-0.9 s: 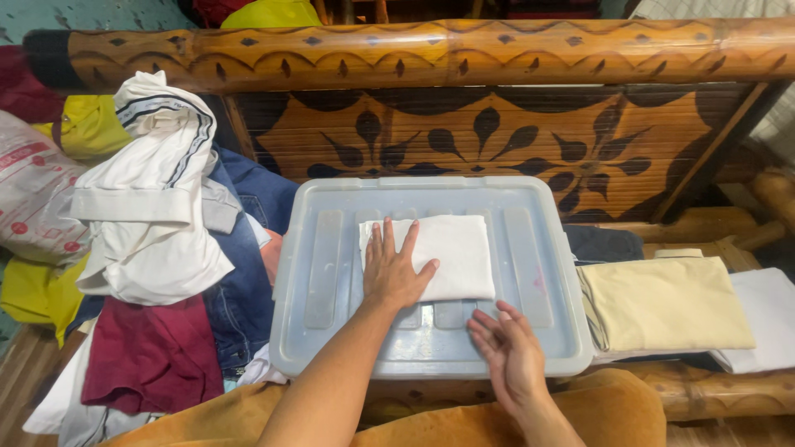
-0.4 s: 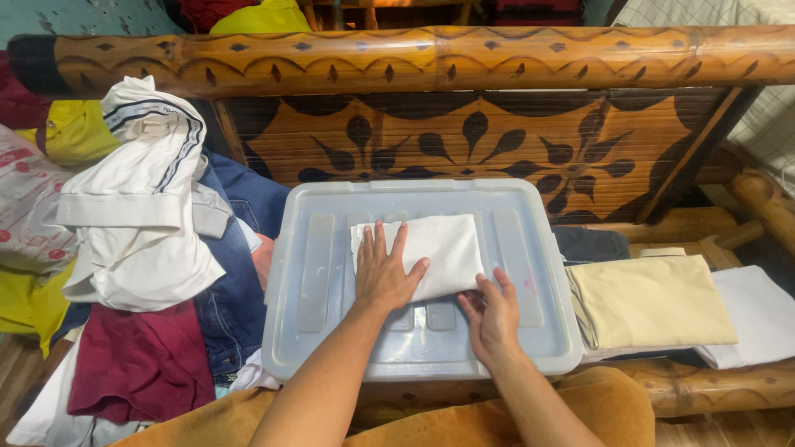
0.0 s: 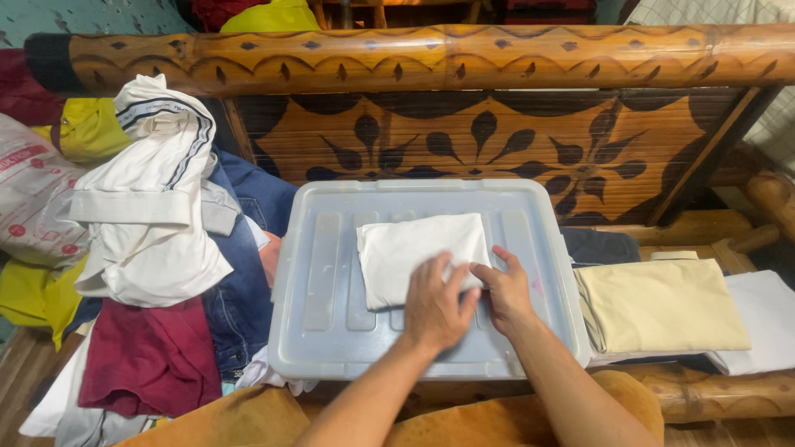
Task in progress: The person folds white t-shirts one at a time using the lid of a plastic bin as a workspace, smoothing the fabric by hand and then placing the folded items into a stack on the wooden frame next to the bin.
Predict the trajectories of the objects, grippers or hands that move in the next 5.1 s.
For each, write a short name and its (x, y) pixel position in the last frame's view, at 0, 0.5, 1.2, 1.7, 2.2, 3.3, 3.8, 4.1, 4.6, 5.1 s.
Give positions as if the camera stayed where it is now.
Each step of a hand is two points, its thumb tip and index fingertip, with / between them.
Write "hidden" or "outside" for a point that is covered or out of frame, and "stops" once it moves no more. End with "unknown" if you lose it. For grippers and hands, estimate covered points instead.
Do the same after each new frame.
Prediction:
folded white t-shirt: (422, 257) (450, 256) (504, 261) (558, 266) (753, 306) (766, 310) (771, 315) (780, 325) stops
left hand: (477, 291)/(466, 263) (496, 289)/(488, 281) (472, 285)/(467, 276) (533, 300)/(529, 279) (713, 334)/(700, 306) (787, 340)/(725, 308) (771, 336)/(731, 298) (725, 309)/(721, 283) (574, 261)/(572, 239) (446, 265)/(439, 239)
right hand: (474, 267)/(491, 248) (506, 258)/(515, 235) (542, 274)/(531, 261) (588, 281)/(573, 257) (764, 335)/(745, 300) (758, 339)/(777, 333) (776, 332)/outside (771, 290)/outside (624, 248)/(637, 219) (487, 285)/(489, 251)

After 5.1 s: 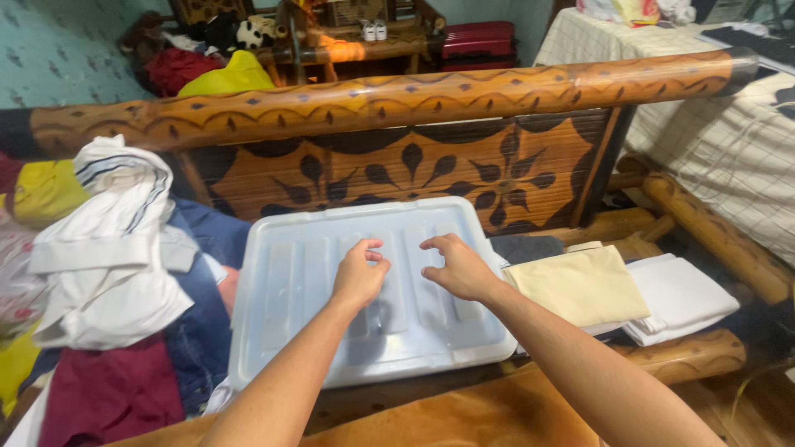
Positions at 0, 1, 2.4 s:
left hand: (389, 262)/(382, 242) (288, 329)/(277, 311) (117, 316)/(82, 279)
right hand: (424, 273)/(424, 247) (338, 332)/(330, 303) (119, 262)/(130, 244)

